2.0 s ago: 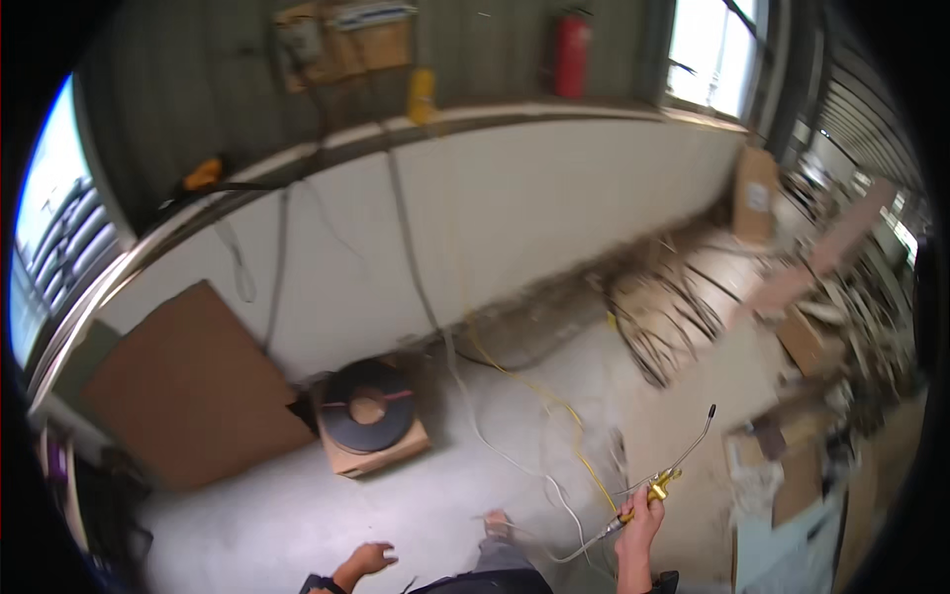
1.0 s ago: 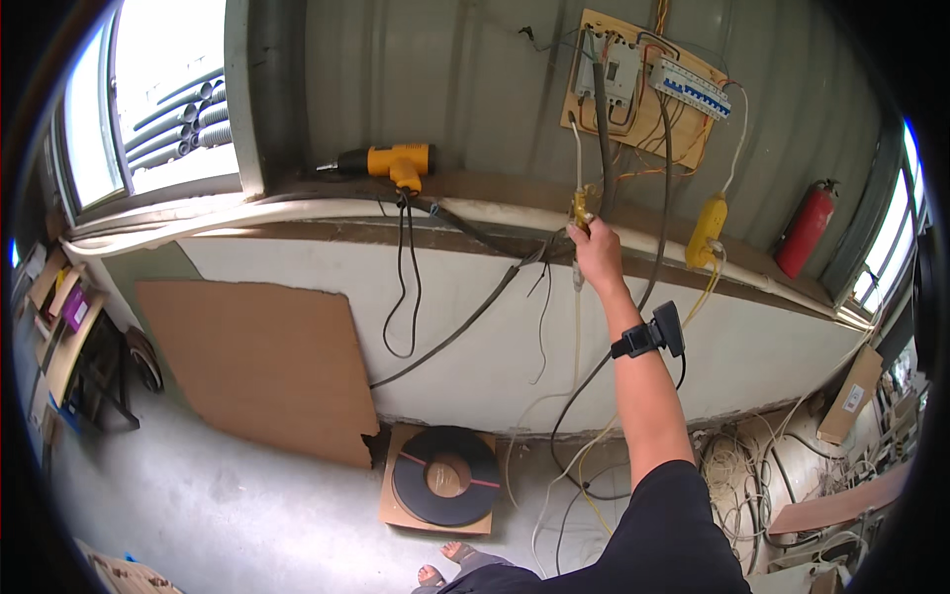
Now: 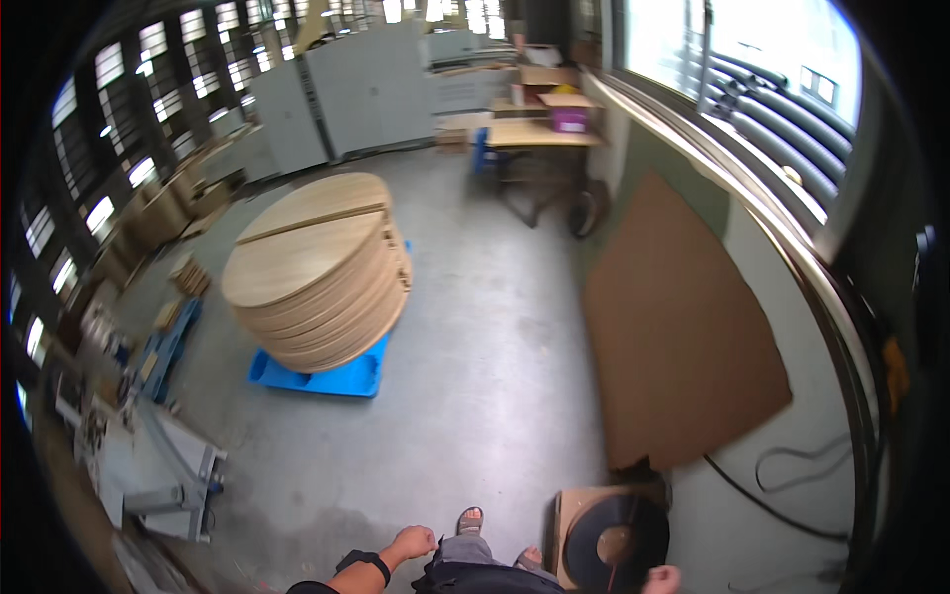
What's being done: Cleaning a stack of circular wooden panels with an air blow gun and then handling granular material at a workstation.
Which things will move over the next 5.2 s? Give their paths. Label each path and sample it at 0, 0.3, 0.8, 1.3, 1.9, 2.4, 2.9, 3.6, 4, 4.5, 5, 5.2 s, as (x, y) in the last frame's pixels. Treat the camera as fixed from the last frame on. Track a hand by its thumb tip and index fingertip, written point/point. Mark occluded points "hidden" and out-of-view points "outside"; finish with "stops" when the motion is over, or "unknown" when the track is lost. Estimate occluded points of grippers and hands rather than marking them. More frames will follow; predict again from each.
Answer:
left hand: (446, 547)/(439, 544) (422, 540)/(422, 539) (315, 515)/(317, 519) (296, 482)/(300, 490) (231, 467)/(237, 475) (167, 421)/(164, 423) (138, 404)/(132, 408) (125, 400)/(122, 410) (124, 407)/(123, 418) (131, 423)/(133, 428) (122, 421)/(126, 427) (112, 445)/(110, 452)
right hand: (658, 582)/(660, 582) (526, 529)/(531, 524) (471, 442)/(474, 447) (365, 338)/(367, 347) (320, 331)/(324, 322) (265, 357)/(269, 359) (208, 331)/(212, 333) (156, 357)/(159, 359) (142, 380)/(145, 381) (107, 410)/(109, 412) (100, 407)/(105, 411) (99, 406)/(104, 411)

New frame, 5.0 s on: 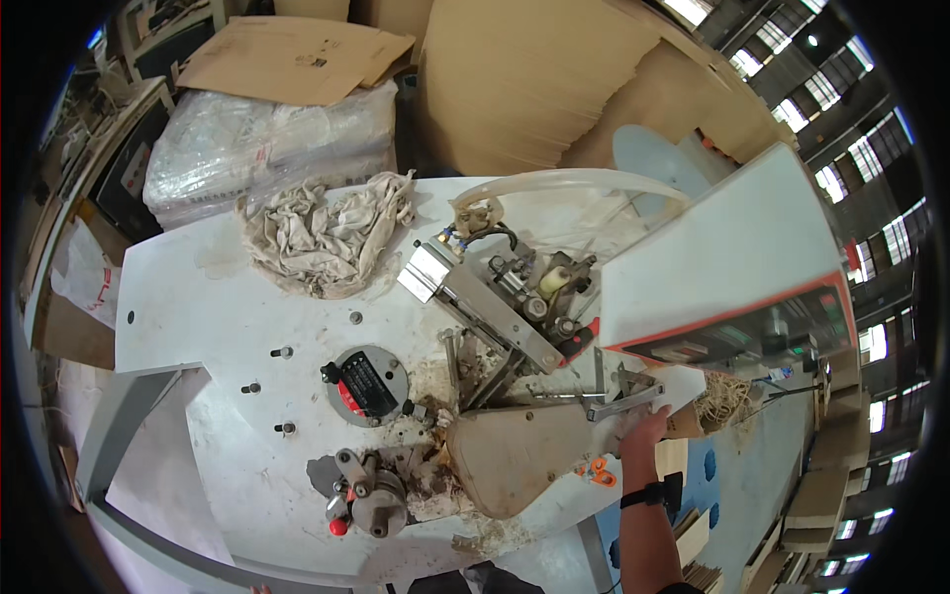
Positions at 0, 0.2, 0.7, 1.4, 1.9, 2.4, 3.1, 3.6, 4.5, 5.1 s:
round metal lid with black and red label: (367, 385) (367, 385) (371, 383) (267, 394) (279, 355) stops
left hand: (287, 587)/(261, 577) (260, 504)/(232, 477) (349, 392)/(338, 365) (241, 394)/(230, 396) (255, 371)/(230, 362) outside outside outside unknown
right hand: (675, 406)/(660, 401) (675, 408)/(659, 401) (676, 414)/(661, 409) (679, 397)/(655, 392) (671, 380)/(655, 377) (650, 389)/(636, 392) outside outside/(326, 582) (103, 479)/(109, 479) (116, 502)/(121, 506)

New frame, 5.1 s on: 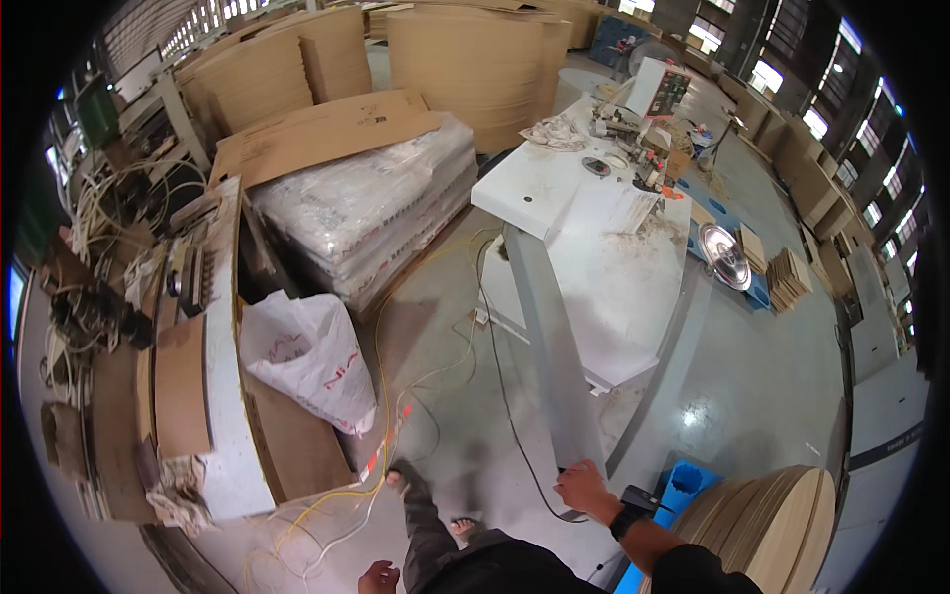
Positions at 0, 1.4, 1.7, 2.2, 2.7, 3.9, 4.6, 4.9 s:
open white sack with red print: (309, 356) (309, 356) (309, 356) (309, 356) (309, 356) (309, 356) (323, 333) (329, 331)
left hand: (396, 570)/(390, 562) (365, 338)/(365, 343) (362, 307)/(360, 312) (392, 238)/(391, 242) (500, 192)/(506, 193) (409, 252)/(422, 272) (370, 305)/(378, 295) (378, 268)/(379, 275)
right hand: (557, 489)/(563, 486) (463, 306)/(470, 308) (445, 274)/(451, 281) (493, 261)/(495, 269) (519, 271)/(516, 279) (324, 284)/(330, 319) (335, 271)/(336, 272) (372, 394)/(364, 395)

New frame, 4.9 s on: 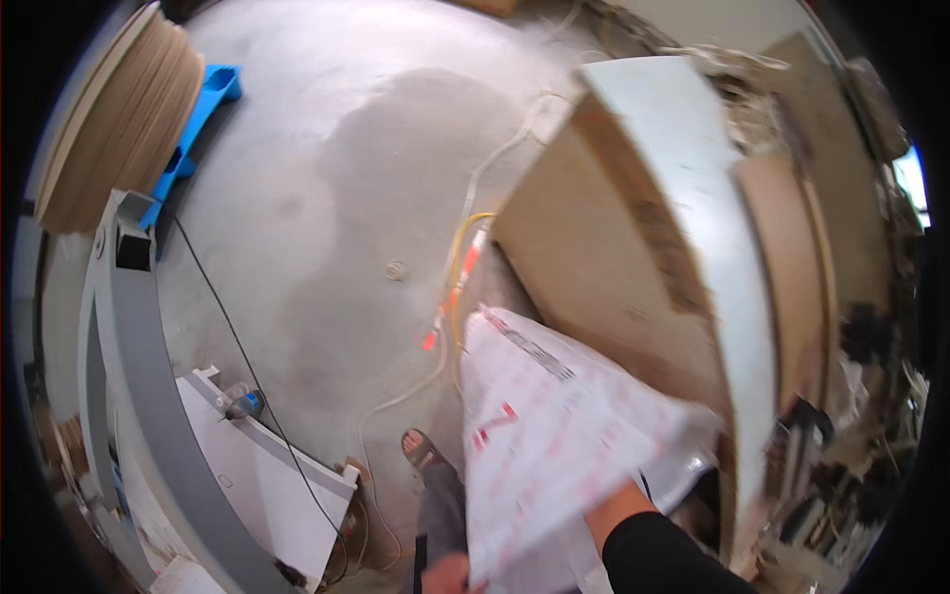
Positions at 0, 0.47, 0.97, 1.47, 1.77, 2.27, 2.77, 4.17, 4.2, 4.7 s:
open white sack with red print: (564, 453) (550, 409) (552, 408) (554, 407) (554, 409) (580, 438) (545, 395) (545, 395) (545, 395) hidden
clear plastic cup of pellets: hidden hidden hidden hidden hidden hidden (596, 523) outside outside outside
right hand: (491, 355)/(505, 351) (467, 292)/(477, 292) (476, 293)/(484, 294) (481, 296)/(488, 298) (497, 306)/(501, 310) (551, 407)/(540, 418) (595, 467)/(571, 485) outside outside outside

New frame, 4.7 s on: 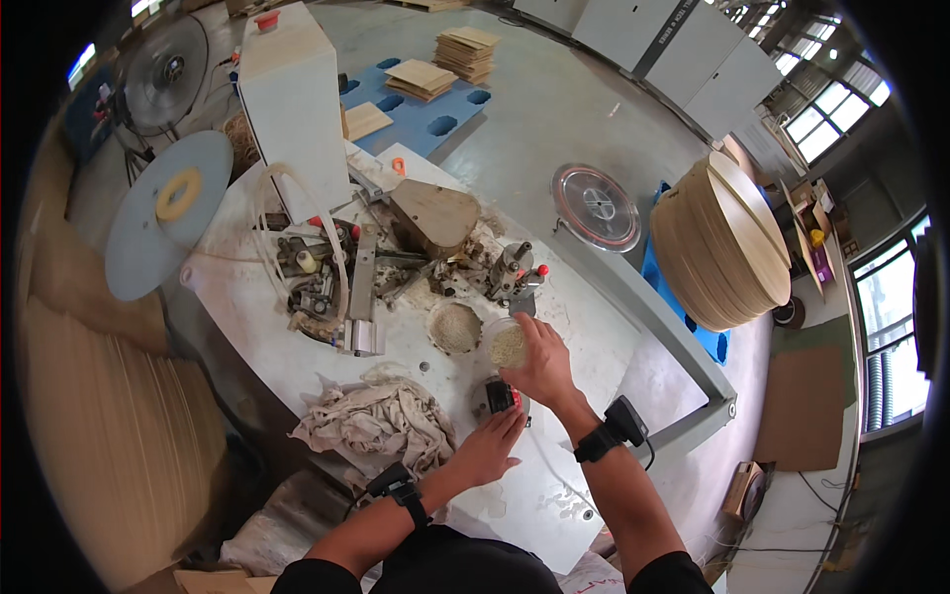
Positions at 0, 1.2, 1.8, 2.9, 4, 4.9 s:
clear plastic cup of pellets: (509, 346) (469, 328) (501, 339) (550, 358) (496, 334) (468, 327)
left hand: (518, 460)/(521, 415) (473, 390)/(460, 356) (463, 383)/(453, 351) (486, 361)/(467, 321) (484, 368)/(469, 329) (467, 383)/(447, 345)
right hand: (507, 369)/(520, 314) (491, 345)/(483, 312) (500, 360)/(514, 305) (530, 385)/(568, 328) (497, 354)/(501, 305) (487, 347)/(478, 304)

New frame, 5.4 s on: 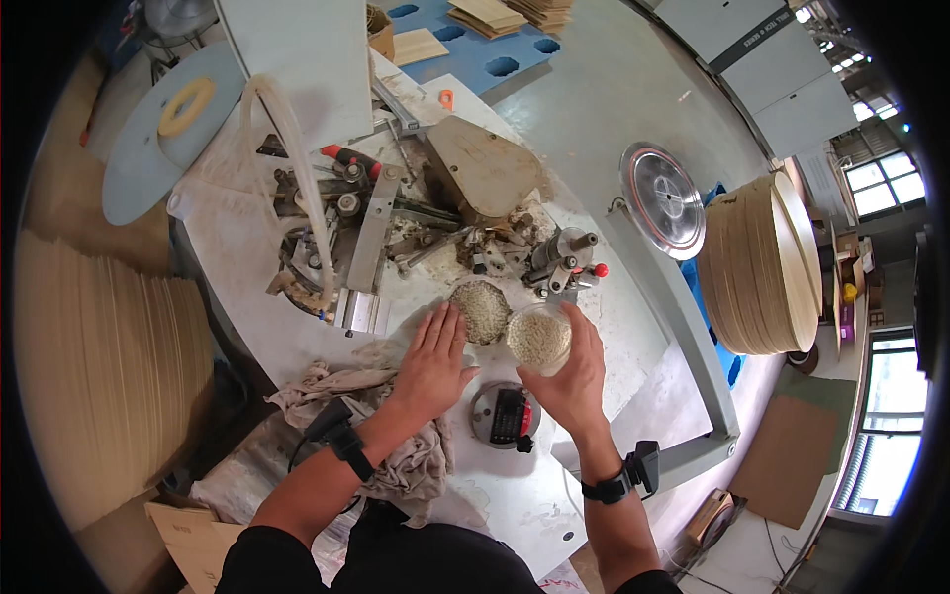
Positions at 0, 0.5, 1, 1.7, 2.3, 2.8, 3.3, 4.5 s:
clear plastic cup of pellets: (539, 339) (581, 362) (585, 375) (588, 383) (594, 387) (590, 389) (587, 392) hidden
left hand: (477, 370)/(462, 318) (498, 355)/(494, 301) (497, 350)/(492, 299) (495, 345)/(483, 293) (500, 360)/(494, 308) (503, 348)/(494, 300) unknown
right hand: (531, 367)/(566, 304) (552, 393)/(610, 331) (556, 401)/(613, 345) (561, 409)/(617, 354) (567, 410)/(623, 359) unknown

